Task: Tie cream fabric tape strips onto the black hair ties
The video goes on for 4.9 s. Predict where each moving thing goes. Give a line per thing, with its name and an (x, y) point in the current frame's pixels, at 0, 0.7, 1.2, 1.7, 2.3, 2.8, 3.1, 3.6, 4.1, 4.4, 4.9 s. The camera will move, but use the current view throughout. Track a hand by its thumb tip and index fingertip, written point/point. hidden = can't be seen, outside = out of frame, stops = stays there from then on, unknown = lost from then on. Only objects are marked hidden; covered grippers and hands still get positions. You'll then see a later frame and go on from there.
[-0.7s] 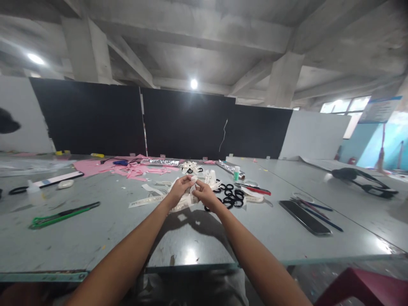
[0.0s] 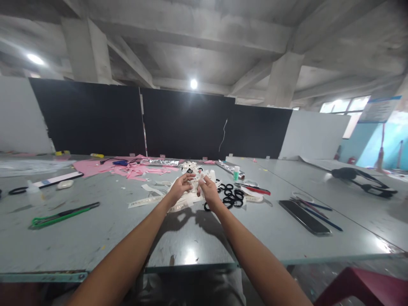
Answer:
right hand: (199, 180)/(197, 173) (196, 183)/(198, 189) (196, 183)/(196, 186) (197, 181)/(197, 182) (195, 182)/(196, 183) (192, 185)/(192, 185) (194, 185)/(192, 184) (196, 182)/(194, 180) (198, 179)/(197, 181) (196, 180)/(193, 184) (202, 178)/(198, 181)

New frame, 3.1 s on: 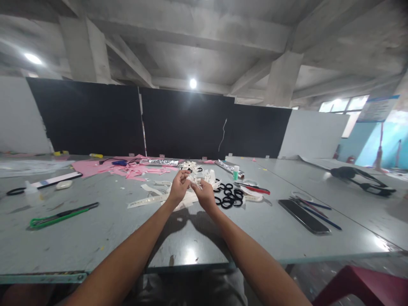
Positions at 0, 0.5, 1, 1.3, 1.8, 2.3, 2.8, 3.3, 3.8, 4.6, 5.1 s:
cream printed fabric tape strip: (192, 180) (192, 180) (195, 181) (196, 181) (198, 181) (198, 179) (199, 178) (201, 188) (200, 197) (198, 203) (198, 202)
left hand: (191, 182)/(189, 174) (192, 181)/(188, 175) (193, 184)/(197, 176) (192, 179)/(195, 177) (198, 182)/(199, 176) (200, 185)/(199, 185) (199, 183)/(200, 170) (194, 192)/(196, 180) (191, 203)/(196, 186) (194, 212)/(186, 185) (185, 208)/(191, 192)
right hand: (193, 185)/(191, 184) (195, 182)/(193, 180) (198, 179)/(197, 181) (195, 180)/(193, 184) (201, 178)/(197, 180) unknown

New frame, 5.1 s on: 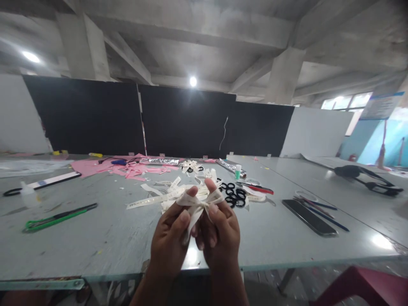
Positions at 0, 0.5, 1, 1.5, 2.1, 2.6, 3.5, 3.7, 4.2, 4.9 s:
cream printed fabric tape strip: (201, 205) (200, 212) (200, 219) (199, 224) (196, 213) (193, 221) (194, 227) (194, 223) (190, 226) (190, 224)
left hand: (187, 213)/(192, 194) (199, 208)/(199, 208) (194, 204)/(194, 203) (202, 221)/(201, 225) (195, 209)/(193, 205) (186, 200)/(192, 199) (197, 212)/(186, 219) (193, 207)/(183, 217) (189, 201)/(188, 215) (186, 213)/(186, 216)
right hand: (212, 205)/(205, 184) (205, 215)/(196, 193) (206, 220)/(196, 211) (205, 233)/(194, 232) (216, 215)/(210, 209) (195, 221)/(189, 215) (191, 225)/(193, 218) (190, 230)/(192, 220) (195, 221)/(198, 228) (196, 218)/(194, 218)

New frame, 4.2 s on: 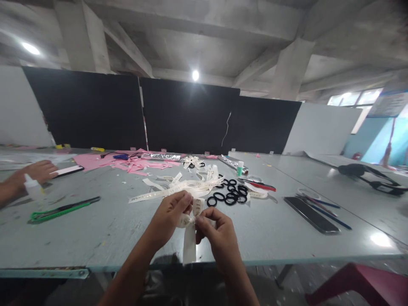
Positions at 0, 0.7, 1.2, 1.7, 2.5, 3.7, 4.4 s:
cream printed fabric tape strip: (192, 220) (193, 219) (196, 219) (191, 219) (198, 211) stops
left hand: (191, 196)/(191, 210) (188, 208)/(188, 210) (190, 212)/(188, 219) (187, 206)/(183, 215) (196, 202)/(194, 203) (179, 180)/(179, 182) (166, 175)/(171, 174)
right hand: (198, 216)/(200, 222) (198, 213)/(197, 213) (206, 212)/(206, 205) (198, 226)/(196, 216) (201, 204)/(201, 202) (204, 193)/(204, 194) (210, 187)/(210, 188)

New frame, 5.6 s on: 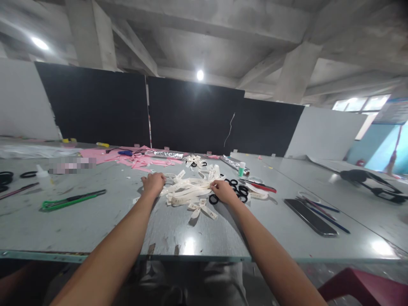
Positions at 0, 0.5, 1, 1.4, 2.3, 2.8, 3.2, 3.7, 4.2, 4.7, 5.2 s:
thin white string: (166, 179) (162, 179) (165, 177) (169, 168) (199, 175) (203, 178) (204, 180) (196, 169) (203, 174) (203, 179) (199, 176)
left hand: (164, 179)/(165, 180) (159, 180)/(159, 176) (159, 179)/(161, 178) (165, 167)/(164, 163) (197, 179)/(196, 175) (203, 183)/(204, 186) (204, 189)/(206, 189) (198, 185)/(203, 183) (201, 179)/(202, 172) (201, 182)/(201, 186) (200, 182)/(200, 182)
right hand: (212, 187)/(211, 188) (211, 188)/(210, 189) (211, 188)/(210, 189) (211, 189)/(210, 190) (202, 181)/(203, 185) (208, 181)/(205, 171) (205, 181)/(203, 181) (206, 176)/(203, 184) (206, 179)/(209, 180) (207, 179)/(207, 181) (204, 182)/(202, 182)

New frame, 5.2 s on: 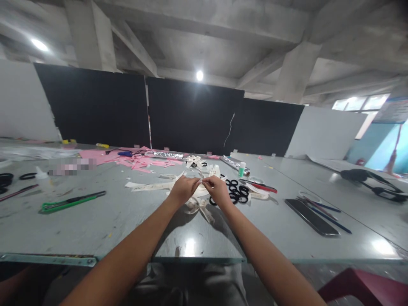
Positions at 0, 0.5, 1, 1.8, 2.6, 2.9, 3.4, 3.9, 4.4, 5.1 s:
cream printed fabric tape strip: (200, 207) (200, 207) (200, 207) (200, 201) (198, 194) (199, 195) (201, 188) stops
thin white string: (200, 177) (199, 175) (164, 182) (157, 185) stops
left hand: (200, 183)/(200, 182) (189, 177)/(189, 181) (164, 181)/(162, 184) (198, 201)/(196, 199) (198, 198)/(196, 191) (201, 196)/(199, 193) (198, 189)/(194, 186) (202, 190)/(200, 190) (199, 184)/(196, 189) (200, 186)/(197, 189)
right hand: (204, 183)/(202, 182) (216, 175)/(214, 175) (206, 187)/(205, 182) (204, 187)/(200, 182) (202, 195)/(202, 189) (203, 194)/(203, 191) (206, 186)/(205, 182) (202, 187)/(204, 192) stops

